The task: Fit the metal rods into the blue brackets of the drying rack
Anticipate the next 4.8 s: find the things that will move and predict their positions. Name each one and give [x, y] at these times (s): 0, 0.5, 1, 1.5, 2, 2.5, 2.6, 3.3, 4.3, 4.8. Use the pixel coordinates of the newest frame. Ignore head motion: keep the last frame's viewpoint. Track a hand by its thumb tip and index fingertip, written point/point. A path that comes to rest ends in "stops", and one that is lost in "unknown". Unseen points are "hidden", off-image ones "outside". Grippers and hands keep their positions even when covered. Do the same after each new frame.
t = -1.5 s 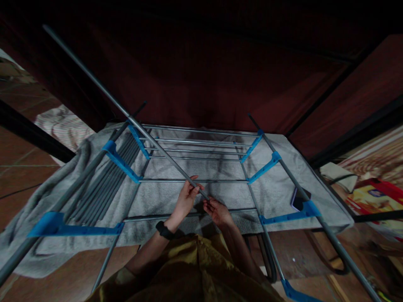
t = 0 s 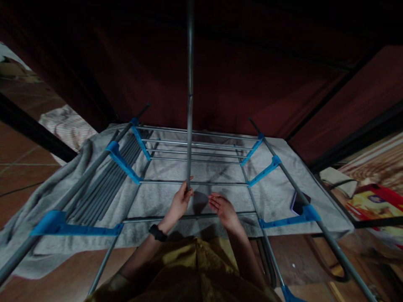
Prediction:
long grey metal rod: [190, 96] [220, 128] [213, 165] [204, 180] [200, 186] [197, 188] [197, 188] [197, 188] [195, 186] [193, 183]
left hand: [193, 191]/[194, 179] [175, 187]/[175, 181] [160, 195]/[163, 191] [156, 199]/[160, 195] [153, 200]/[157, 197] [150, 198]/[153, 195] [151, 198]/[153, 195] [152, 197]/[154, 195] [152, 192]/[152, 190] [154, 188]/[155, 185]
right hand: [214, 197]/[214, 195] [224, 191]/[224, 190] [227, 185]/[228, 182] [230, 180]/[231, 176] [233, 180]/[234, 179] [232, 184]/[235, 184] [232, 184]/[235, 184] [234, 183]/[236, 184] [236, 184]/[238, 184] [256, 186]/[262, 180]

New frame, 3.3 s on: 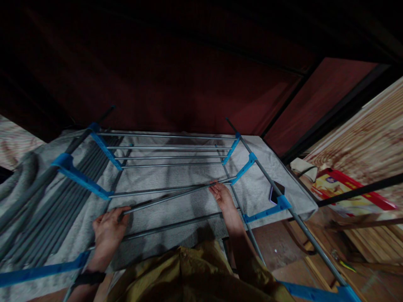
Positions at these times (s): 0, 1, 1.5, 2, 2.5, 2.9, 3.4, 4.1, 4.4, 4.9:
long grey metal rod: [179, 195] [176, 193] [174, 190] [175, 188] [167, 189] [169, 190] [170, 187] [170, 183] stops
left hand: [126, 213]/[129, 210] [124, 207]/[126, 205] [127, 203]/[128, 199] [131, 199]/[133, 197] [132, 197]/[136, 195] [133, 194]/[138, 193] [129, 195]/[140, 193] [127, 193]/[131, 186] [100, 195]/[76, 194] [92, 190]/[94, 185]
right hand: [216, 185]/[218, 185] [218, 185]/[220, 185] [238, 184]/[242, 178] [236, 183]/[239, 176] [234, 183]/[238, 177] [233, 183]/[236, 177] [227, 189]/[232, 182] [181, 187]/[171, 183] stops

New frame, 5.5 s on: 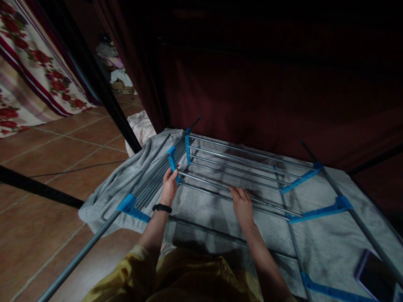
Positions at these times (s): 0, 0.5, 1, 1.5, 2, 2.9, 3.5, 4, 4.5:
right hand: [235, 197]/[227, 189] [235, 197]/[228, 189] [209, 189]/[205, 180] [194, 180]/[188, 175] [192, 180]/[188, 180] [187, 181]/[188, 182] [180, 178]/[179, 178] stops

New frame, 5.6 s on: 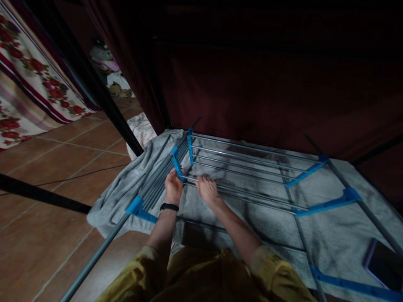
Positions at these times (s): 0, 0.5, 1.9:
right hand: [195, 182]/[197, 181] [195, 182]/[197, 183] [222, 188]/[224, 188]

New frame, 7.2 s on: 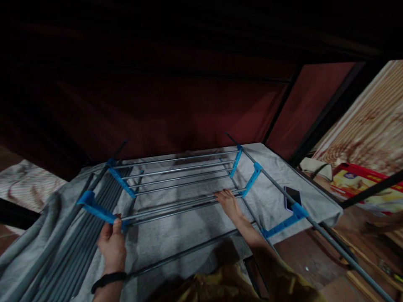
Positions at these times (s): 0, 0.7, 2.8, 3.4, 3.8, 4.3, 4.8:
long grey metal rod: [193, 248] [193, 248] [189, 249] [198, 229] [188, 221] [191, 228] [194, 225]
left hand: [121, 219]/[120, 218] [146, 218]/[147, 212] unknown
right hand: [218, 198]/[211, 195] [213, 231]/[207, 228] [207, 239]/[201, 242] [205, 229]/[202, 225] [247, 210]/[246, 209] [245, 202]/[247, 202] [251, 201]/[255, 205]

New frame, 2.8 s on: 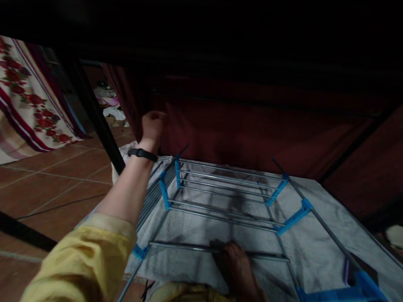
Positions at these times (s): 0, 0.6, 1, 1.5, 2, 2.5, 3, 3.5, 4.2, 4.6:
long grey metal rod: [214, 250] [225, 237] [218, 225] [220, 231] [223, 231] [223, 230] [222, 232] [218, 231] stops
right hand: [229, 254]/[223, 253] [230, 242]/[229, 237] [282, 247]/[281, 247] [282, 236]/[284, 238] [290, 240]/[295, 248] [291, 246]/[295, 249] [292, 251]/[295, 254] [289, 253]/[291, 253] [285, 252]/[287, 254] [269, 248]/[269, 247]

